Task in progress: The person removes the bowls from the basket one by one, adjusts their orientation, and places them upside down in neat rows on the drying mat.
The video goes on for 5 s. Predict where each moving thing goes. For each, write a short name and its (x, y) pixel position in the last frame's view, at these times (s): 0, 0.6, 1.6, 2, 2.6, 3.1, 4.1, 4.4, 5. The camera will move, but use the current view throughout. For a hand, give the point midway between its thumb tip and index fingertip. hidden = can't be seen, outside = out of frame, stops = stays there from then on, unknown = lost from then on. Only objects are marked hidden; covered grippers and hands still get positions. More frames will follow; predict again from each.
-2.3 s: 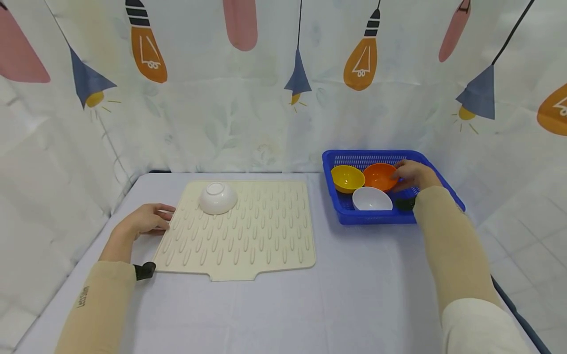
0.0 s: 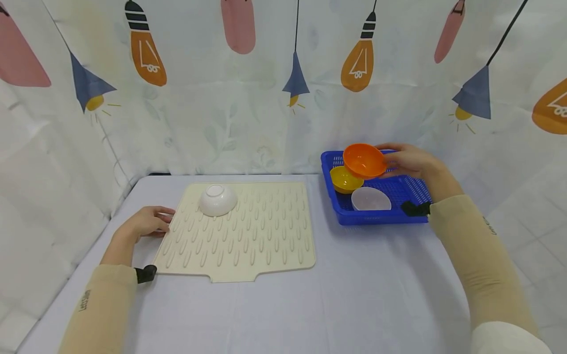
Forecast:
orange bowl: (365, 161) (347, 167) (315, 184) (304, 192) (289, 207) (278, 209) stops
left hand: (158, 224) (158, 224) (158, 224) (158, 224) (157, 224) (160, 218) (192, 189) (210, 191) (233, 199)
right hand: (369, 154) (351, 158) (317, 175) (306, 183) (292, 197) (282, 200) stops

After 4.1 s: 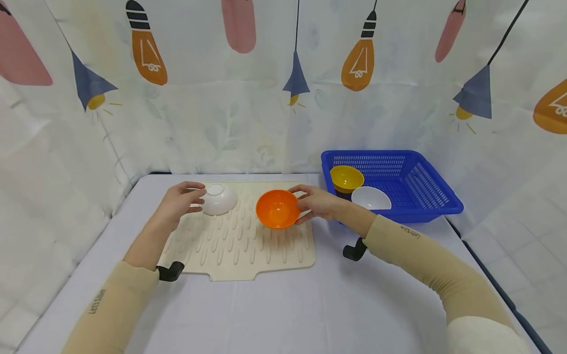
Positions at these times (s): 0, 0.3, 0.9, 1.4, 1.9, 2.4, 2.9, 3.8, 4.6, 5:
left hand: (193, 188) (210, 190) (233, 198) (251, 201) (252, 198) (253, 197) (253, 198) (252, 201) (258, 213) (258, 219)

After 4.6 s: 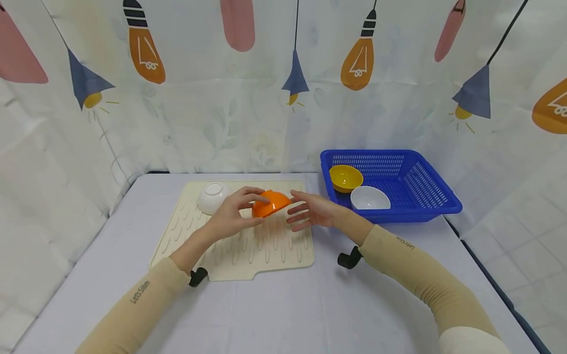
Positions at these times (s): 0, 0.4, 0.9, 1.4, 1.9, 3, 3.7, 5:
orange bowl: (271, 204) (271, 205) (273, 208) (278, 211) stops
left hand: (257, 213) (257, 219) (260, 225) (264, 230) (266, 232) (272, 222) stops

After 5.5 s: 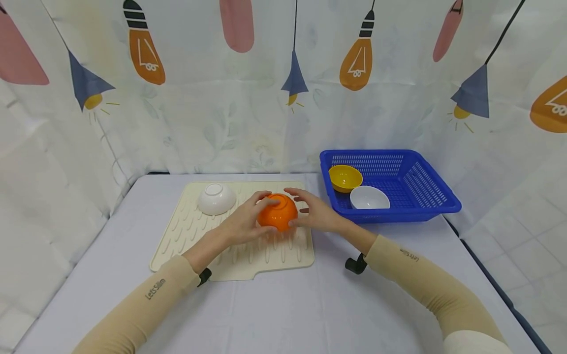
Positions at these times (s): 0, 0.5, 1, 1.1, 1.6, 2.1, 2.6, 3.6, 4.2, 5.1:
orange bowl: (278, 212) (278, 211) (276, 210) (275, 209) (270, 205) (270, 200) stops
left hand: (268, 219) (267, 217) (265, 216) (264, 216) (259, 208) (259, 201) (260, 201) (260, 201) (257, 195) (220, 185)
right hand: (276, 207) (275, 213) (272, 213) (271, 212) (266, 206) (265, 200) (266, 199) (268, 198) (271, 200) (279, 191)

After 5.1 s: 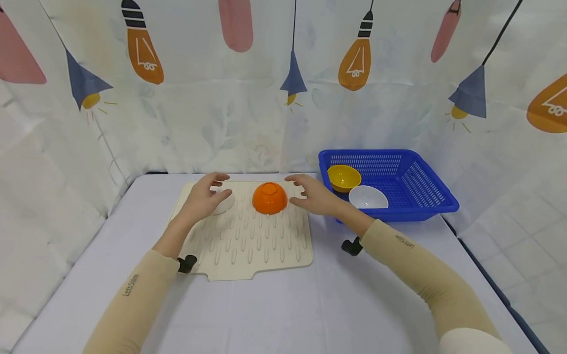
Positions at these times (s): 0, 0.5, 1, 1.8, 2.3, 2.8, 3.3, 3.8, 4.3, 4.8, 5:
left hand: (219, 185) (185, 185) (161, 196) (158, 204) (156, 214) stops
right hand: (278, 190) (285, 186) (296, 178) (310, 170) (319, 166) (330, 162) (339, 158) (349, 154) (353, 159) (352, 161) (350, 163)

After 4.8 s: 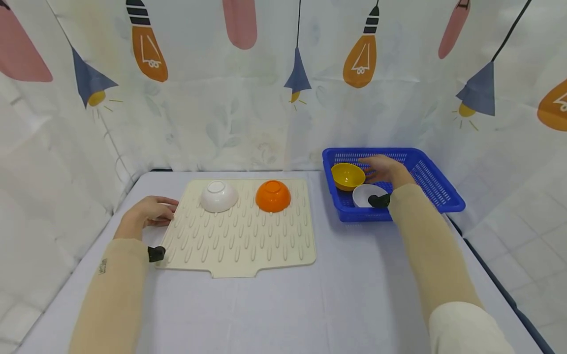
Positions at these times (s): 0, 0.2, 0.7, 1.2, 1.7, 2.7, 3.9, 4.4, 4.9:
yellow bowl: (348, 177) (348, 177) (350, 175) (350, 176) (352, 172) (352, 163) (325, 167) (307, 177) (294, 189)
right hand: (356, 160) (354, 162) (355, 167) (356, 169) (358, 164) (359, 156) (332, 159) (314, 170) (301, 182)

